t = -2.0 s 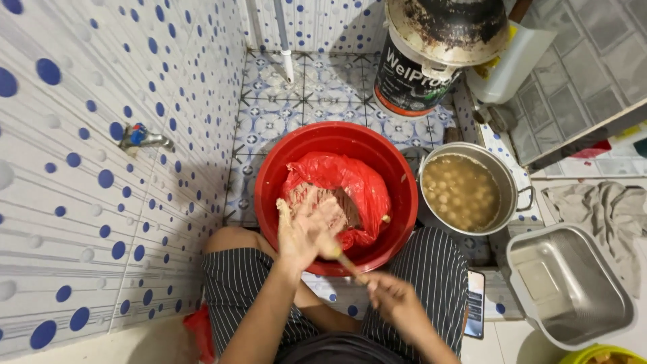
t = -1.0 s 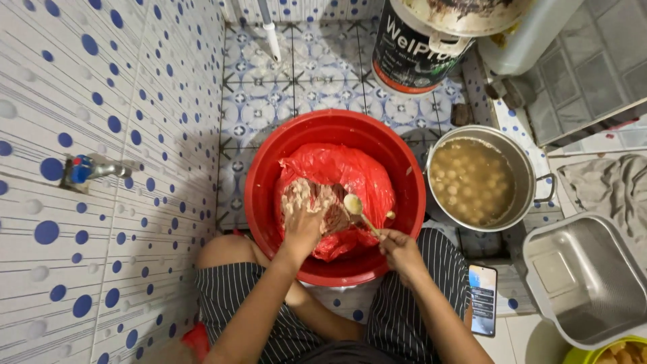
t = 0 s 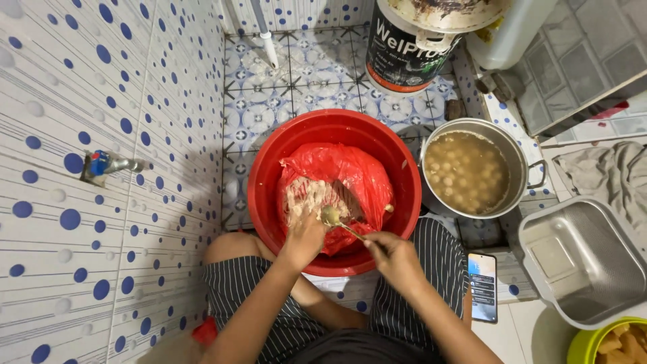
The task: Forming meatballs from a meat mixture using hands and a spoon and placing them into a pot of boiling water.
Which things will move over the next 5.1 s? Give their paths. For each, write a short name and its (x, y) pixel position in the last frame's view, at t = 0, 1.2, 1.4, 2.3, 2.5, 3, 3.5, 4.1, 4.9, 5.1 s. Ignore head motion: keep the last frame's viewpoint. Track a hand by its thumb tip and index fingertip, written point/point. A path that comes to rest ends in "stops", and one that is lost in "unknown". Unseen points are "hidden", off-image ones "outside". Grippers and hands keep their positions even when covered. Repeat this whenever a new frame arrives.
metal spoon: (347, 227) (362, 219) (348, 233) (351, 238) (349, 240) (351, 240) (355, 240) (370, 223) (360, 236) (373, 229)
left hand: (323, 229)/(324, 227) (314, 236)/(331, 218) (313, 235)/(329, 224) (321, 247)/(337, 254) (326, 253)/(347, 265) (327, 258)/(346, 266) (325, 251)/(344, 258) (327, 245)/(334, 249) (329, 241)/(326, 247) (330, 249)/(330, 259)
right hand: (371, 245)/(366, 240) (385, 246)/(378, 240) (377, 255)/(371, 246) (372, 256)/(363, 251) (378, 254)/(370, 254) (377, 255)/(367, 255) (375, 263)/(367, 253) (393, 254)/(384, 247) (381, 258)/(374, 257) (393, 252)/(386, 251)

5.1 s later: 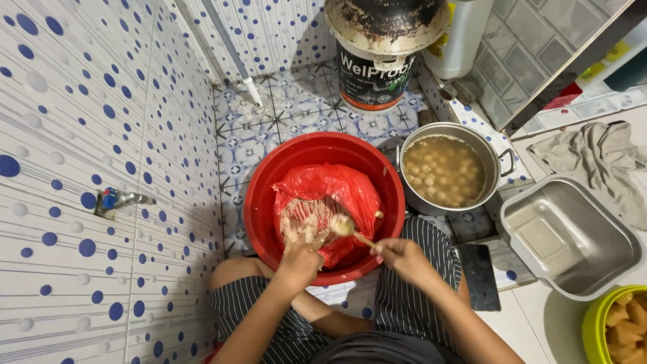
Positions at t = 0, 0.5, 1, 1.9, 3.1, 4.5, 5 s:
metal spoon: (357, 235) (344, 243) (346, 241) (348, 229) (348, 242) (350, 221) (348, 216)
left hand: (321, 261)/(323, 270) (323, 272)/(328, 282) (326, 276)/(331, 282) (318, 261)/(335, 222) (314, 247)/(317, 225) (304, 255)/(313, 234) (292, 232)/(288, 213)
right hand: (378, 252)/(372, 253) (368, 259)/(361, 258) (370, 256)/(363, 255) (366, 244)/(359, 245) (366, 254)/(362, 255) (354, 238)/(356, 233) (357, 244)/(357, 242)

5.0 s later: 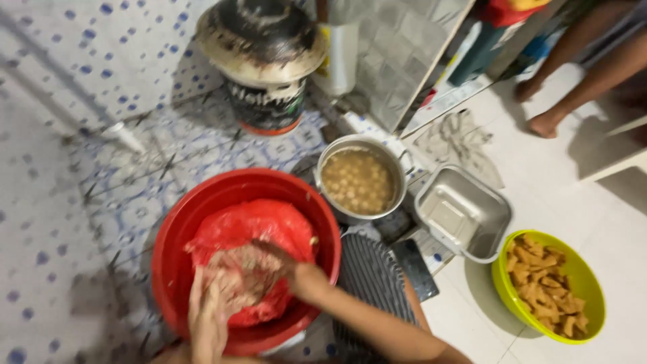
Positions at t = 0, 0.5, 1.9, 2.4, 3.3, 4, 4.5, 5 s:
metal spoon: (275, 253) (266, 305) (263, 311) (260, 327) (279, 292) (289, 274) (292, 265) (278, 283)
left hand: (212, 294)/(203, 272) (174, 307)/(207, 272) (161, 315)/(209, 271) (159, 314)/(207, 271) (266, 324)/(271, 290) (242, 300)/(249, 269) (256, 308)/(254, 284) (273, 304)/(277, 299)
right hand: (291, 281)/(290, 279) (292, 312)/(288, 312) (292, 316)/(285, 324) (287, 334)/(282, 343) (296, 302)/(291, 302) (308, 287)/(302, 289) (308, 278)/(301, 280) (301, 293)/(294, 290)

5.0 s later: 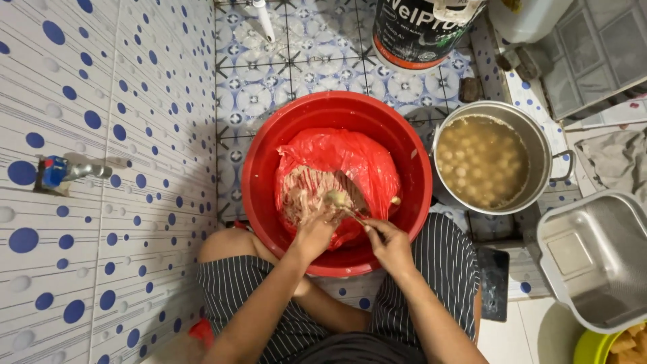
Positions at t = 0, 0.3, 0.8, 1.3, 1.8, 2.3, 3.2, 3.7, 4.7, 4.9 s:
metal spoon: (350, 210) (340, 225) (360, 205) (363, 204) (354, 210) (350, 217) (368, 203) (354, 203) (363, 200) (343, 210)
left hand: (335, 224)/(340, 221) (328, 237)/(328, 240) (336, 233)/(338, 229) (319, 225)/(334, 212) (320, 230)/(341, 207) (321, 224)/(335, 206) (321, 218)/(325, 191) (326, 228)/(338, 215) (324, 218)/(335, 193) (324, 222)/(329, 208)
right hand: (368, 231)/(362, 225) (366, 240)/(359, 235) (380, 221)/(376, 216) (377, 221)/(374, 218) (370, 227)/(366, 227) (366, 232)/(362, 230) (381, 220)/(377, 218) (372, 223)/(367, 218) (378, 221)/(374, 216) (364, 226)/(360, 222)

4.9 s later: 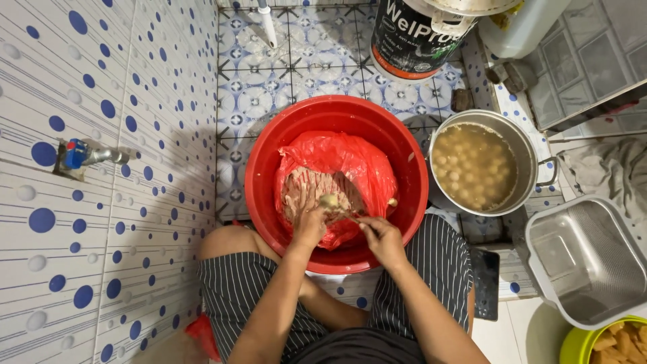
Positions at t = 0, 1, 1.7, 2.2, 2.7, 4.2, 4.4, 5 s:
metal spoon: (344, 210) (357, 202) (356, 204) (352, 208) (363, 204) (334, 222) (347, 210) (356, 206)
left hand: (322, 224)/(328, 210) (317, 218)/(331, 195) (329, 210)/(335, 198) (332, 214)/(335, 204) (330, 200)/(310, 177) (295, 190)/(294, 179) (285, 191)/(293, 181) (266, 187)/(296, 172)
right hand: (363, 226)/(359, 222) (373, 220)/(369, 216) (370, 222)/(368, 220) (368, 223)/(365, 222) (379, 222)/(375, 222) (353, 240)/(349, 235) (359, 231)/(357, 227) (373, 229)/(366, 226)

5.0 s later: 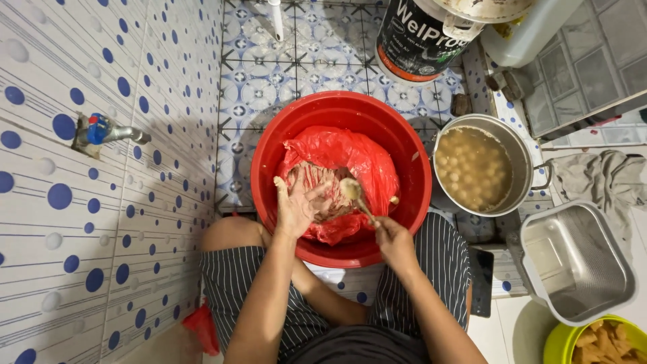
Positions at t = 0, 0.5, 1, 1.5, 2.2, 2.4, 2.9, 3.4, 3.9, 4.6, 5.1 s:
metal spoon: (361, 204) (339, 228) (338, 237) (366, 200) (361, 199) (348, 212) (338, 220) (338, 226) (339, 227) (356, 211) (352, 207)
left hand: (272, 181)/(300, 169) (286, 182)/(312, 176) (282, 181)/(311, 174) (288, 181)/(313, 170) (294, 183)/(316, 173) (289, 182)/(314, 173) (277, 182)/(314, 172) (271, 183)/(310, 170) (265, 186)/(305, 167) stops
right hand: (377, 228)/(370, 225) (369, 244)/(361, 239) (368, 249)/(360, 242) (382, 223)/(376, 218) (375, 216)/(371, 211) (363, 229)/(356, 222) (352, 240)/(346, 233) (353, 247)/(346, 240) (361, 251)/(353, 239) (369, 241)/(365, 222) (368, 236)/(361, 221)

